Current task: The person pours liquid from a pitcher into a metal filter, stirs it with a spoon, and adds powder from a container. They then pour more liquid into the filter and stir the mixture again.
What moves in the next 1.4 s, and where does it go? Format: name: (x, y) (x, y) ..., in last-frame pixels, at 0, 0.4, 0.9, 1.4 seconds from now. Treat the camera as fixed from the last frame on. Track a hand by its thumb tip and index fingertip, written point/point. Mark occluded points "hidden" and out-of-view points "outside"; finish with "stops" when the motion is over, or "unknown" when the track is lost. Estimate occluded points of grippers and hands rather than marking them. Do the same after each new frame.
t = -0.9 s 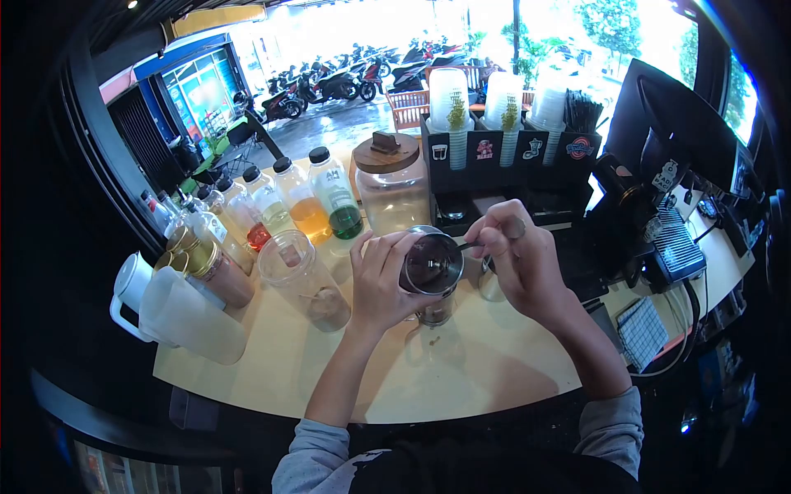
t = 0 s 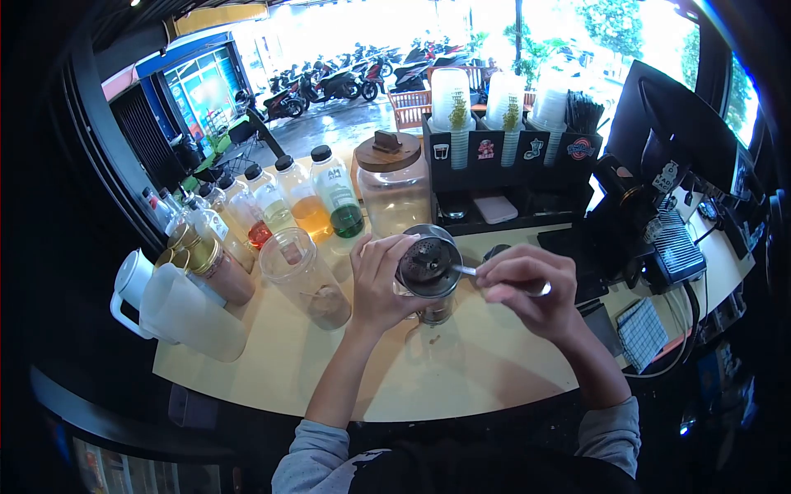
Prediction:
right hand: (475, 307)/(487, 284) (474, 299)/(478, 284) (482, 278)/(483, 267) (482, 270)/(483, 261)

